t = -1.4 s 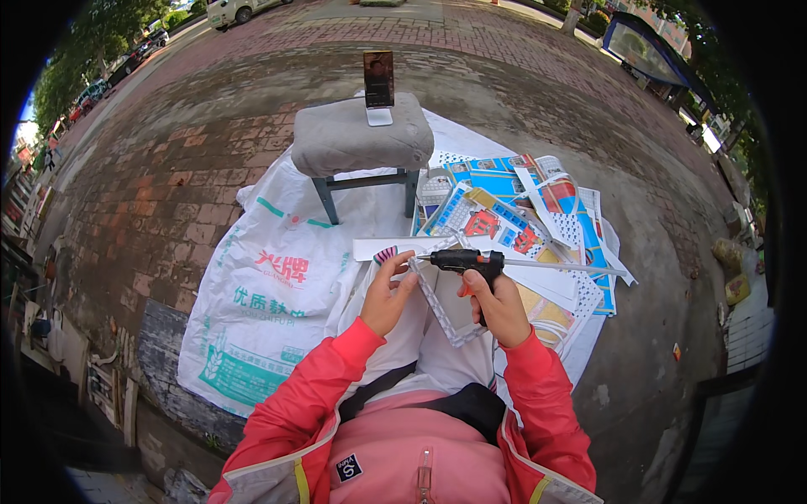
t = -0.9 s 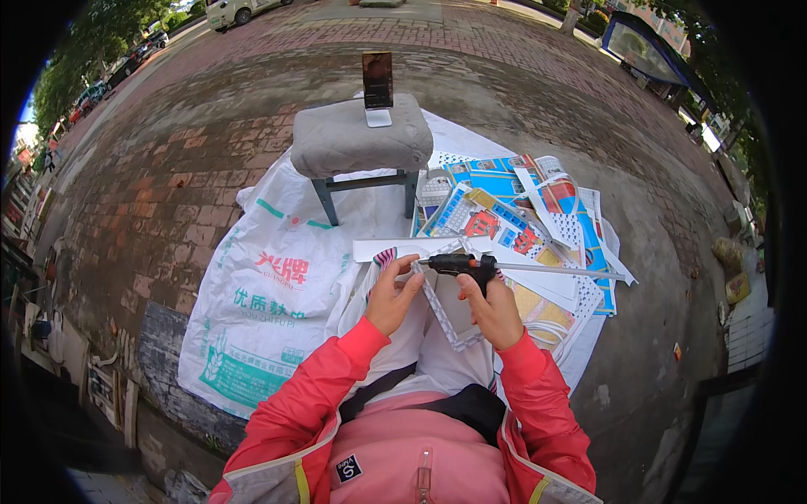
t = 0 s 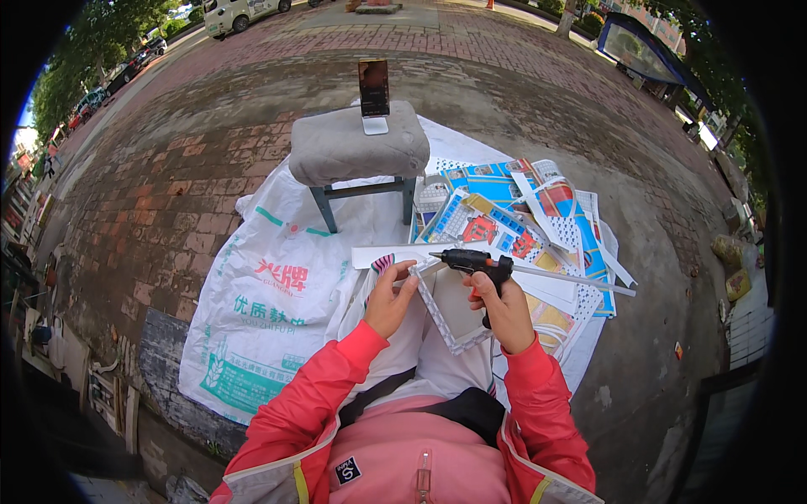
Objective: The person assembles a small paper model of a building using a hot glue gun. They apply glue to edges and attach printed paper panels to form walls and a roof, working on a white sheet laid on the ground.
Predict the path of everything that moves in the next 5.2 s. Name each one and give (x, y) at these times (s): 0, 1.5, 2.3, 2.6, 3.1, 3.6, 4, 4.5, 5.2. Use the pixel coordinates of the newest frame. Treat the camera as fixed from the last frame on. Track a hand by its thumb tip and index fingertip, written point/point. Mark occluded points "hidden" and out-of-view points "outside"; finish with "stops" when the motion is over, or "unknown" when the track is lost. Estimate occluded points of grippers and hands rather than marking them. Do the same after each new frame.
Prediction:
black hot glue gun: (479, 265) (440, 252) (463, 231) (540, 225) (542, 226) (511, 227) (526, 219) (552, 237) (525, 233)
folded paper building box with red windows: (453, 305) (448, 305) (429, 281) (398, 244) (322, 251) (334, 259) (287, 298) (315, 279) (315, 279)
paper wall strip with red windows and white back: (402, 256) (402, 256) (402, 256) (402, 256) (402, 256) (402, 256) (402, 256) (402, 256) (421, 241)
left hand: (414, 280)/(412, 264) (409, 266)/(412, 264) (385, 232)/(392, 221) (335, 216)/(345, 204) (299, 236)/(341, 213) (287, 246)/(307, 241) (276, 323)/(290, 326) (376, 278)/(373, 280) (364, 275)/(372, 282)
right hand: (477, 273)/(468, 274) (452, 256)/(429, 257) (481, 240)/(445, 232) (563, 240)/(521, 222) (567, 243)/(523, 239) (536, 239)/(494, 240) (550, 232)/(515, 234) (569, 247)/(543, 248) (545, 238)/(510, 248)

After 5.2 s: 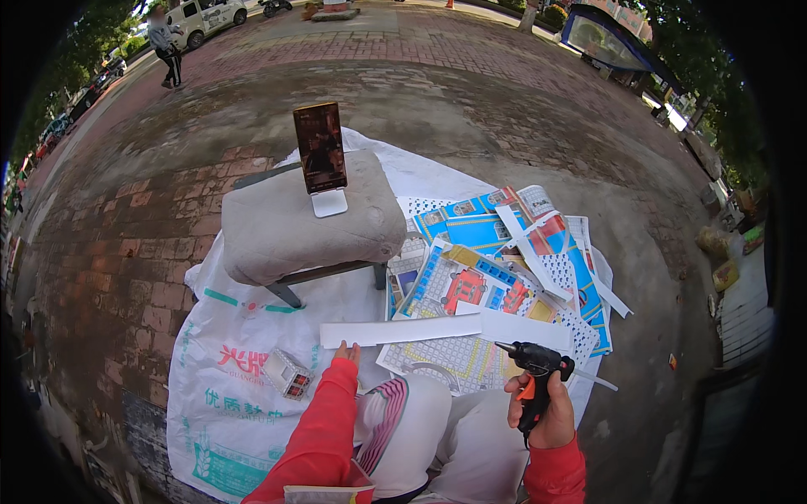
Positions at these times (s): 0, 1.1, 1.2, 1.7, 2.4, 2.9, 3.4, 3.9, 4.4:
black hot glue gun: (540, 362) (609, 400) (610, 411) (624, 404) (609, 406) (640, 406) (610, 411) (559, 426) (534, 432)
paper wall strip with red windows and white back: (401, 330) (455, 464) (459, 474) (473, 452) (462, 449) (446, 406) (477, 455) (475, 478) (463, 500)
left hand: (338, 340)/(348, 343) (466, 423)/(472, 411) (488, 431)/(479, 414) (532, 417)/(523, 400) (527, 409)/(523, 380) (280, 420)/(297, 421) (406, 440)/(376, 380) (484, 458)/(486, 433) (469, 477)/(471, 435)
right hand: (564, 371)/(519, 378) (564, 435)/(570, 393) (566, 440)/(572, 418) (589, 423)/(593, 408) (579, 422)/(580, 403) (613, 408)/(609, 404) (580, 422)/(587, 408) (525, 448)/(538, 422) (506, 456)/(519, 427)

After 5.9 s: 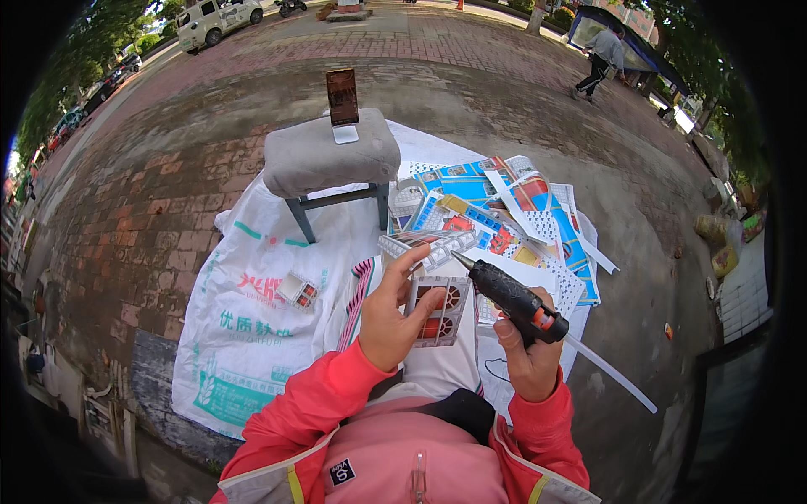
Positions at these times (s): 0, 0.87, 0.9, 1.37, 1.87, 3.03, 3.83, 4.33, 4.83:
black hot glue gun: (514, 302) (488, 305) (489, 305) (506, 290) (545, 263) (496, 291) stops
paper wall strip with red windows and white back: (429, 283) (409, 268) (410, 267) (408, 267) (419, 282) (422, 305) (421, 302) (420, 296) (421, 291)
left hand: (439, 297)/(423, 253) (432, 292)/(415, 252) (432, 292)/(415, 253) (424, 292)/(412, 254) (426, 292)/(407, 247) (411, 311)/(391, 267) (411, 309)/(396, 279) (409, 307)/(396, 281) (406, 309)/(395, 290)
right hand: (495, 325)/(508, 302) (470, 327)/(490, 314) (471, 326)/(491, 313) (490, 310)/(509, 301) (530, 279)/(520, 266) (454, 324)/(467, 305) (454, 326)/(468, 306) (453, 328)/(467, 300) (453, 327)/(464, 294)

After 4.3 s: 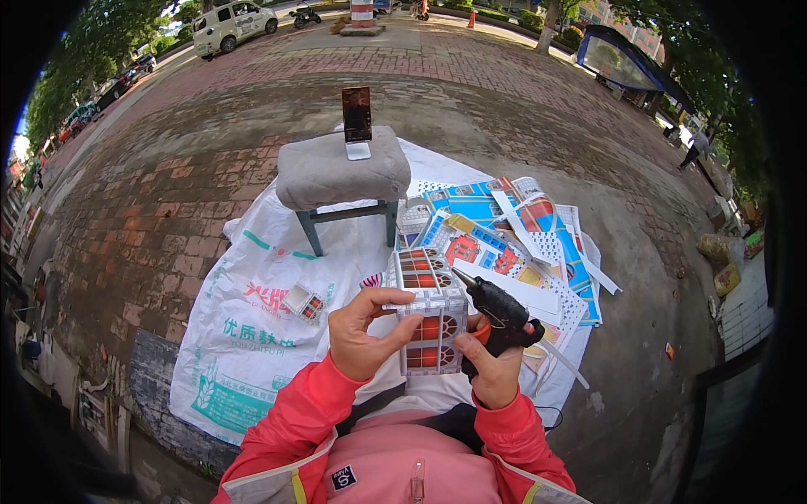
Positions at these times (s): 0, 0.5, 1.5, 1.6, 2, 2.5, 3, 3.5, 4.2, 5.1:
black hot glue gun: (503, 311) (503, 314) (525, 298) (524, 297) (514, 298) (521, 296) (535, 288) (523, 281) (513, 288) (500, 283)
paper wall strip with red windows and white back: (427, 311) (429, 306) (445, 288) (445, 287) (438, 291) (445, 295) (460, 288) (445, 286) (449, 278) (423, 292)
left hand: (417, 321)/(406, 296) (414, 323)/(405, 305) (422, 318)/(414, 286) (423, 317)/(415, 287) (438, 314)/(428, 281) (434, 309)/(430, 280) (338, 265)/(342, 252) (357, 301)/(347, 272) (410, 290)/(416, 269) (398, 297)/(380, 271)
right hand: (459, 342)/(473, 316) (458, 342)/(470, 311) (480, 316)/(495, 298) (482, 316)/(496, 298) (469, 318)/(485, 298) (472, 316)/(491, 293) (488, 306)/(506, 294) (474, 301)/(492, 288) (469, 310)/(487, 293) (479, 309)/(475, 288)

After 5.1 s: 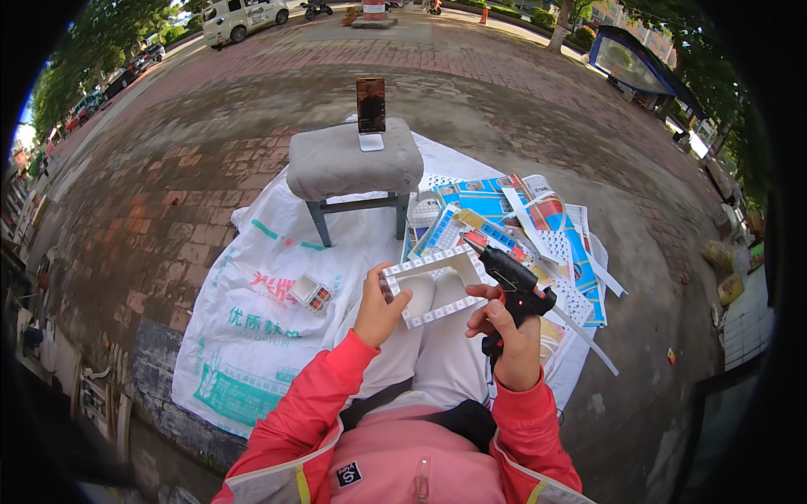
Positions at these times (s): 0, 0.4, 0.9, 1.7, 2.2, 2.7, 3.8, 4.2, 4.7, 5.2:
black hot glue gun: (514, 280) (481, 292) (450, 304) (425, 297) (434, 301) (427, 296) (451, 281) (426, 274) (424, 271) (437, 278)
paper wall strip with red windows and white back: (434, 286) (427, 296) (436, 293) (439, 297) stops
left hand: (409, 291)/(391, 263) (394, 287)/(387, 269) (382, 274)/(386, 269) (384, 274)/(392, 271) unknown
right hand: (493, 305)/(489, 284) (464, 315)/(458, 309) (436, 326)/(438, 320) (417, 320)/(426, 305) (423, 326)/(433, 316) (418, 319)/(428, 309) (446, 299)/(430, 305) (419, 288)/(410, 296) (419, 285)/(412, 290) (433, 295)/(421, 291)

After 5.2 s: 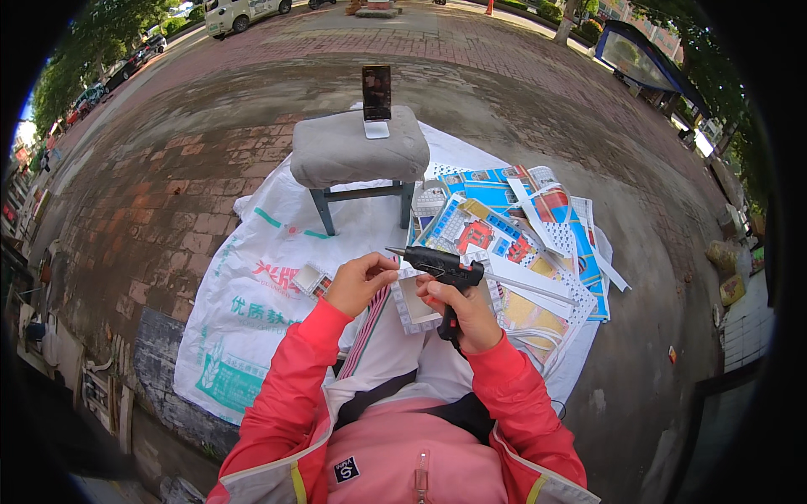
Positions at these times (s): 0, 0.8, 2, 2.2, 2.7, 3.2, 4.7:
black hot glue gun: (444, 268) (525, 294) (518, 288) (548, 272) (511, 257) (512, 258) (509, 268)
paper wall strip with red windows and white back: (446, 292) (445, 291) (448, 291) (453, 290) (438, 292) (437, 292) (446, 324)
left hand: (395, 273)/(395, 267) (469, 267)/(472, 251) (469, 268)/(475, 252) (474, 271)/(481, 245) (469, 262)/(478, 265) (492, 274)/(491, 288) (431, 300)/(429, 263)
right hand: (439, 285)/(427, 281) (517, 303)/(513, 298) (507, 299)/(518, 291) (532, 278)/(528, 276) (496, 260)/(488, 268) (497, 266)/(492, 270) (494, 278)/(484, 276)

